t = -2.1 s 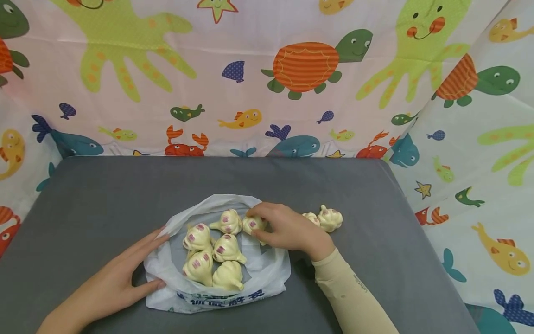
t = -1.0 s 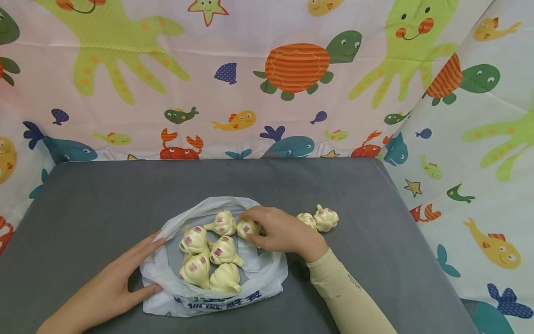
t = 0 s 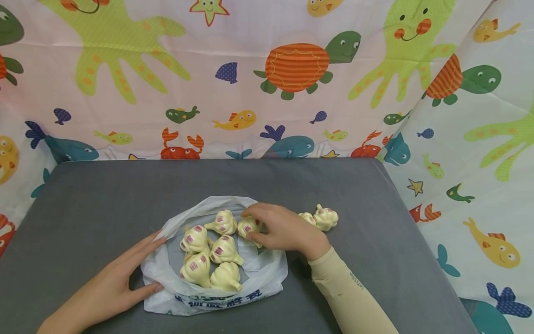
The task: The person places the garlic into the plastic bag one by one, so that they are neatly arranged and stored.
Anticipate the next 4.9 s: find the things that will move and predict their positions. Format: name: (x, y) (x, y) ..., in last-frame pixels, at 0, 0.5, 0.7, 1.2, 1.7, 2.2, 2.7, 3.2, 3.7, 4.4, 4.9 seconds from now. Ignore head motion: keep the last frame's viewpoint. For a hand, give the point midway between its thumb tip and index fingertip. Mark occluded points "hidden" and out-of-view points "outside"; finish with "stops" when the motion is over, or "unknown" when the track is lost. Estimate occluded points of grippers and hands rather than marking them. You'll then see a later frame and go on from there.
garlic bulb: (306, 221) (306, 221) (306, 221) (306, 221) (306, 221) (306, 221) (304, 223) (305, 223) (304, 222) (298, 220) (289, 218)
right hand: (248, 226) (252, 224) (256, 221) (267, 218) (279, 217) (290, 218) (296, 222) (296, 223) (297, 223) (291, 221) (282, 220)

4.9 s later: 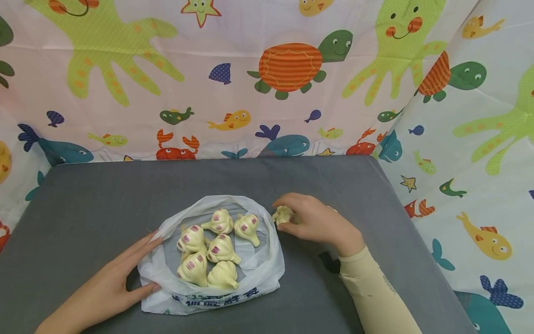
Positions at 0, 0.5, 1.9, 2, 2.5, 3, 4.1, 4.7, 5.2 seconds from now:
garlic bulb: (284, 216) (272, 215) (250, 220) (248, 220) (245, 222) (244, 223) (248, 223) stops
right hand: (278, 218) (267, 218) (245, 222) (243, 221) (239, 223) (238, 225) (243, 222) (246, 221) (256, 218)

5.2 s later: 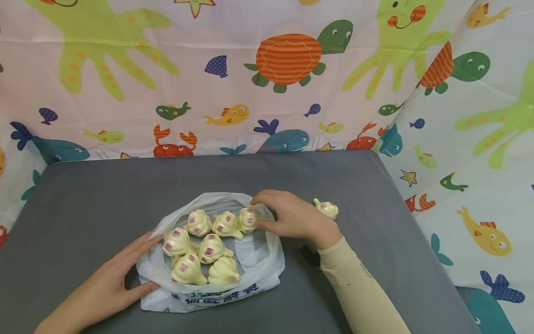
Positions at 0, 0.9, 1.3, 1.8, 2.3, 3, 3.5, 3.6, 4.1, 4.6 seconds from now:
garlic bulb: (327, 211) (327, 211) (327, 211) (327, 211) (327, 211) (325, 214) (325, 213) (325, 213) (323, 213) (316, 212)
right hand: (255, 215) (280, 213) (288, 212) (299, 213) (307, 212) (316, 212) (316, 212) (316, 212) (315, 212) (308, 211)

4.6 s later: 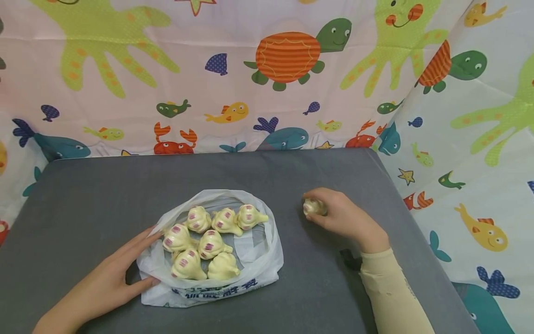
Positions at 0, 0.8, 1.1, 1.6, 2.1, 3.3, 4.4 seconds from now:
garlic bulb: (314, 208) (287, 211) (276, 211) (261, 213) (251, 216) (241, 217) (249, 218)
right hand: (306, 208) (281, 213) (272, 215) (259, 218) (248, 221) (240, 220) (244, 220)

